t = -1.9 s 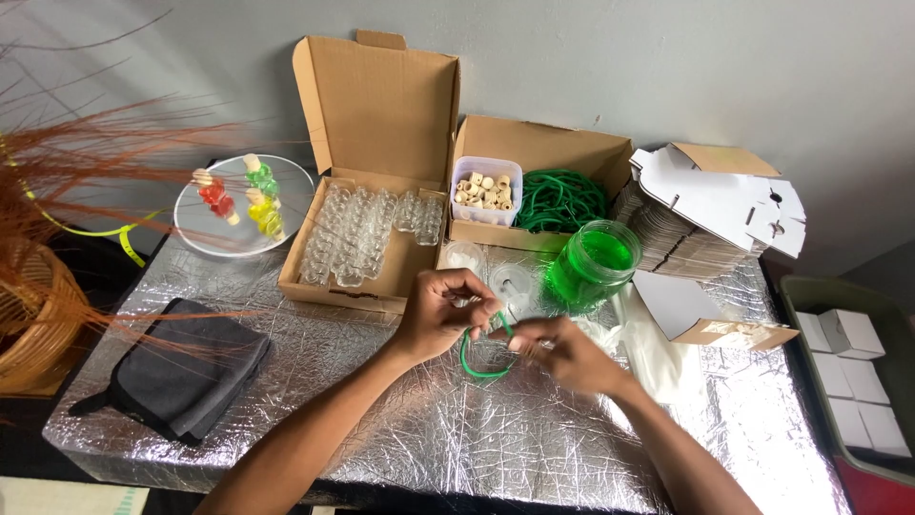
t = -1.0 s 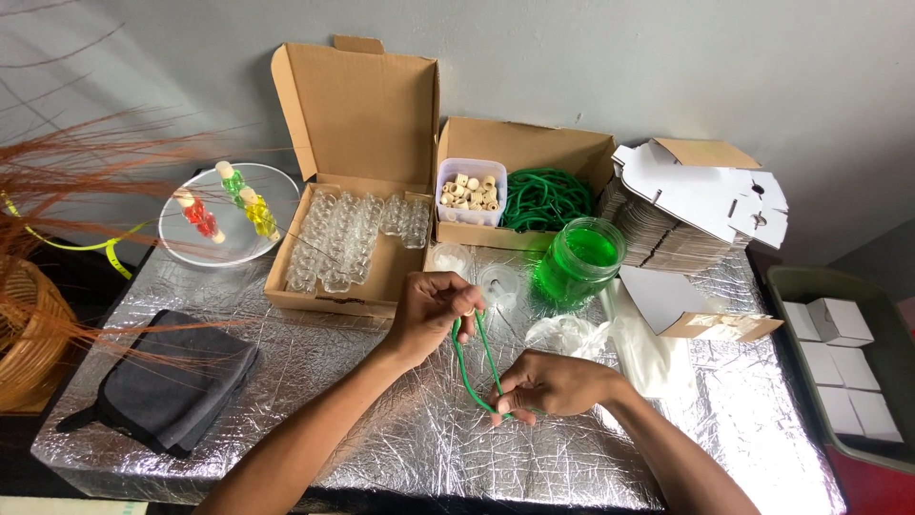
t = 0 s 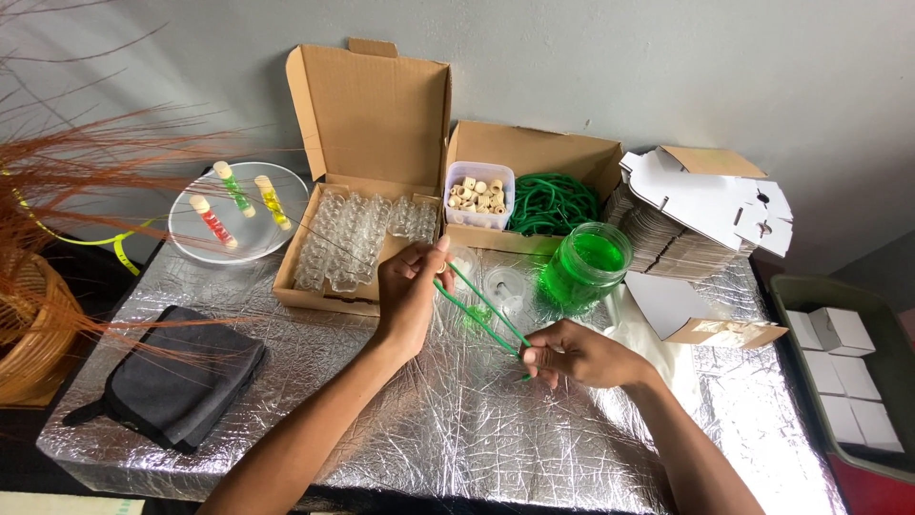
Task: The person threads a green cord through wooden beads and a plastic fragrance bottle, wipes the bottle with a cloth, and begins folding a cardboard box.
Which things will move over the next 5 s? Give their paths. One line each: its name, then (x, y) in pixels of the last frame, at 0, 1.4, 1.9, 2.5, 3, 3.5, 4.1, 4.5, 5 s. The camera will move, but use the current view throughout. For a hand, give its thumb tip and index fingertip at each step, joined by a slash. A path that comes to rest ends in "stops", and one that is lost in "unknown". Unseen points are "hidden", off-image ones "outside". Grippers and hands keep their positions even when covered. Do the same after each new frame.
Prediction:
green cord: (483, 315) (456, 396) (471, 357) (477, 356) (490, 339) (481, 303) (511, 346) (504, 340) (495, 322)
wooden bottle cap: hidden hidden (501, 328) (496, 302) (478, 287) hidden hidden hidden hidden
left hand: (444, 243)/(451, 263) (517, 322)/(518, 334) (506, 303)/(510, 313) (493, 298)/(500, 289) (469, 270)/(482, 276) (427, 237)/(430, 249) (522, 333)/(498, 337) (511, 322)/(514, 320) (500, 294)/(507, 294)
right hand: (525, 361)/(534, 383) (514, 330)/(510, 354) (507, 335)/(506, 335) (490, 366)/(479, 379) (493, 380)/(493, 409) (535, 341)/(540, 371) (517, 361)/(538, 387) (523, 340)/(520, 359) (536, 320)/(530, 318)

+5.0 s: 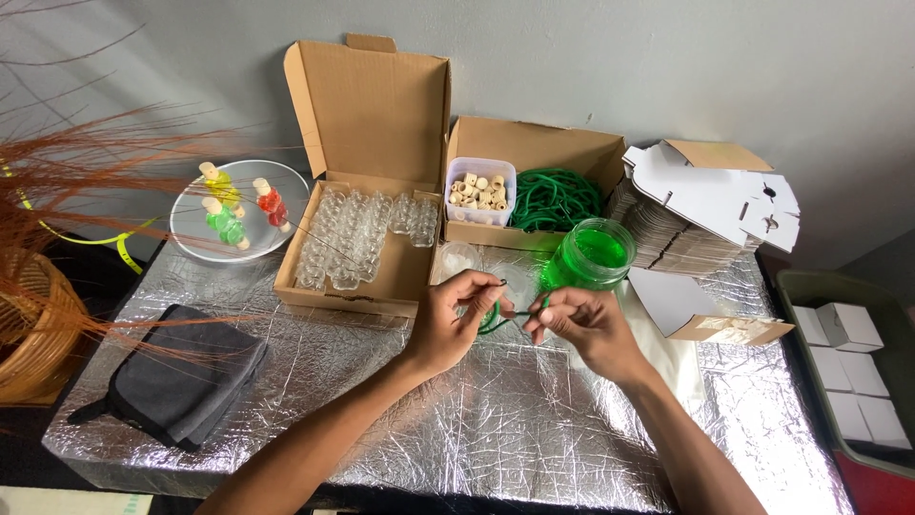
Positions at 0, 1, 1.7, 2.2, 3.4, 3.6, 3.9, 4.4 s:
green cord: (495, 320) (499, 346) (495, 356) (491, 351) (560, 310) (534, 331) (509, 363) (495, 365)
left hand: (500, 292)/(507, 292) (514, 312)/(517, 318) (519, 319)/(525, 318) (521, 333)/(531, 329) (523, 371)/(535, 359) (523, 374)/(538, 326) (529, 345)/(537, 344) (521, 337)/(532, 338)
right hand: (537, 318)/(531, 316) (514, 324)/(524, 298) (520, 321)/(517, 314) (531, 322)/(531, 320) (631, 257)/(634, 260) (572, 305)/(577, 306) (526, 328)/(522, 322) (529, 317)/(520, 318)

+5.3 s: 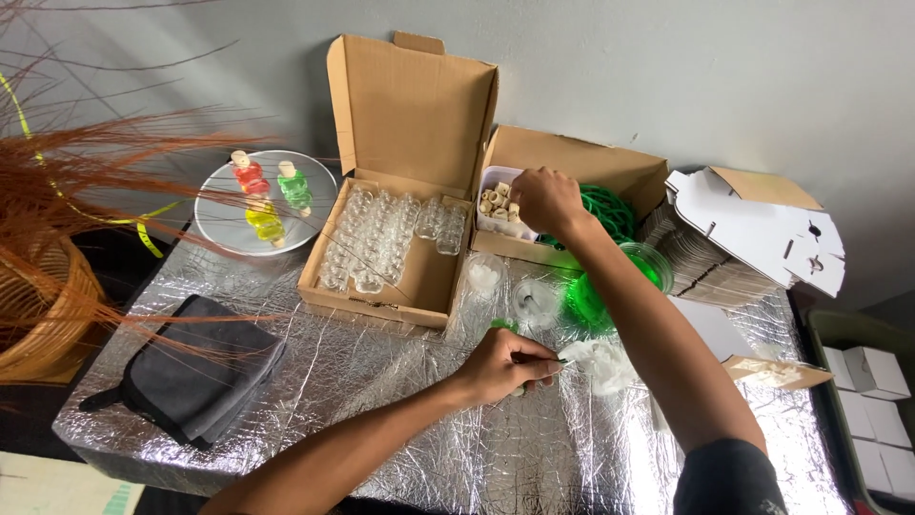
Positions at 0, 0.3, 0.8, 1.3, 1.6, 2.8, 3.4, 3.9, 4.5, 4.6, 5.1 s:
right hand: (522, 199)/(515, 205) (512, 199)/(511, 203) (498, 212)/(509, 212) (513, 206)/(511, 218) (530, 191)/(519, 197) (483, 196)/(493, 190) (483, 200)/(495, 186) (488, 194)/(491, 201) (492, 201)/(494, 212) (484, 201)/(493, 209) (482, 204)/(485, 211)

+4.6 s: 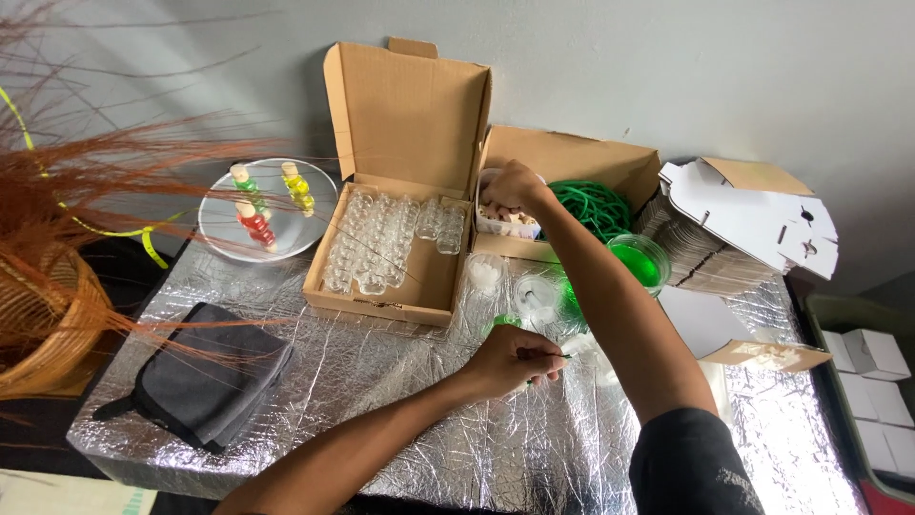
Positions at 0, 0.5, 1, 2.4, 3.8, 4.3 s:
green cord: (543, 355) (545, 356) (546, 356) (552, 358) (547, 371) (543, 377)
right hand: (484, 201)/(493, 208) (483, 204)/(486, 211) (489, 207)/(502, 220) (574, 355)/(564, 346) (566, 367)/(562, 348) (567, 370)/(566, 347)

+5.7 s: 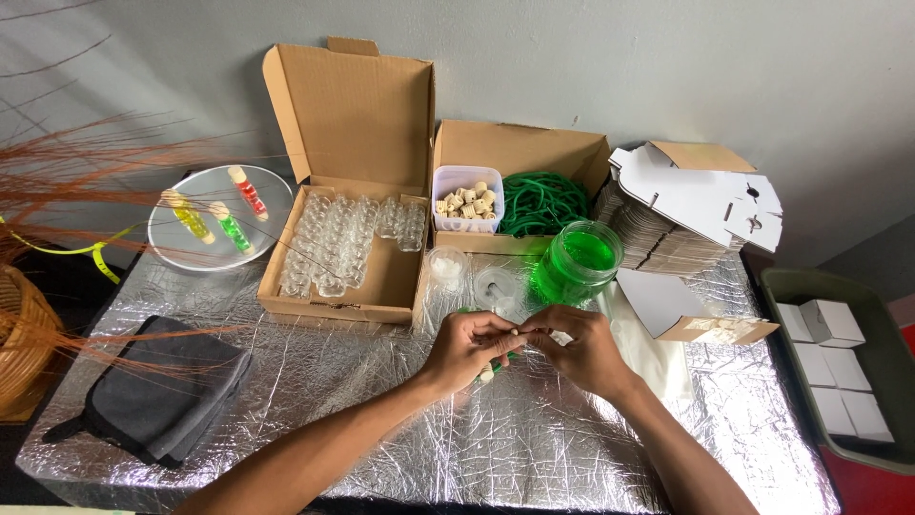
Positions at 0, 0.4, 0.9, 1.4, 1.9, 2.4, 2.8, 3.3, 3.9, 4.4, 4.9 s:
green cord: (497, 360) (500, 365) (538, 339) (519, 346) (549, 320) (551, 321) (555, 328) (560, 339) (560, 345) (546, 331) (560, 333)
wooden bottle cap: (486, 375) (486, 379) (489, 366) (496, 361) (504, 355) (511, 349) (517, 357) (530, 377) (534, 398) (529, 378) (527, 386)
small wooden bead: (516, 332) (524, 338) hidden hidden hidden (520, 342) (528, 352) (543, 371) (549, 381) hidden hidden
left hand: (520, 341)/(521, 334) (522, 339)/(530, 345) (515, 338)/(522, 352) (519, 343)/(530, 346) (520, 344)/(529, 357) (519, 348)/(527, 354) (523, 358)/(534, 367) (535, 382)/(537, 397) (542, 406)/(529, 418) (538, 369)/(557, 374) (539, 374)/(549, 389)
right hand: (525, 337)/(520, 330) (533, 332)/(532, 329) (588, 331)/(571, 296) (525, 345)/(519, 354) (580, 294)/(573, 315) (587, 288)/(575, 315) (587, 292)/(575, 319) (587, 299)/(574, 326) (582, 305)/(572, 330) (566, 307)/(558, 334) (595, 291)/(580, 318)

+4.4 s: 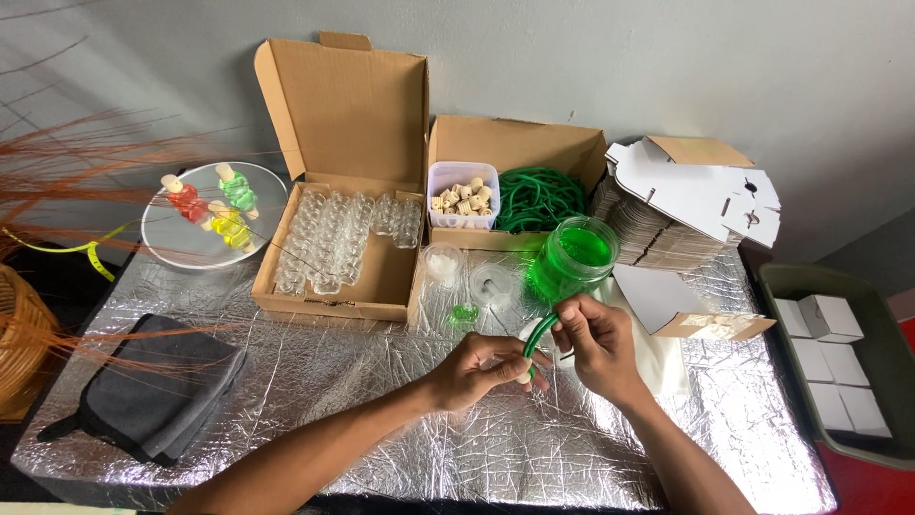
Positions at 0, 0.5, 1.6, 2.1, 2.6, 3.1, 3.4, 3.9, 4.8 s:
green cord: (540, 329) (555, 331) (531, 342) (529, 339) (543, 350) (546, 355) (543, 361) (543, 366) (521, 327)
wooden bottle cap: (523, 376) (521, 385) (489, 331) (495, 329) (495, 329) (494, 327) (495, 337) (498, 334) hidden
left hand: (532, 367)/(551, 372) (533, 372)/(543, 387) (503, 330)/(503, 330) (507, 337)/(505, 331) (508, 338)/(512, 333) (507, 339)/(508, 332) (502, 341)/(513, 329) (510, 342)/(513, 337) (493, 349)/(500, 343)
right hand: (561, 304)/(553, 332) (590, 288)/(575, 316) (507, 353)/(502, 351) (521, 345)/(511, 355) (514, 331)/(526, 360) (517, 326)/(519, 355) (520, 323)/(523, 354) (520, 325)/(521, 356) (549, 313)/(547, 343)

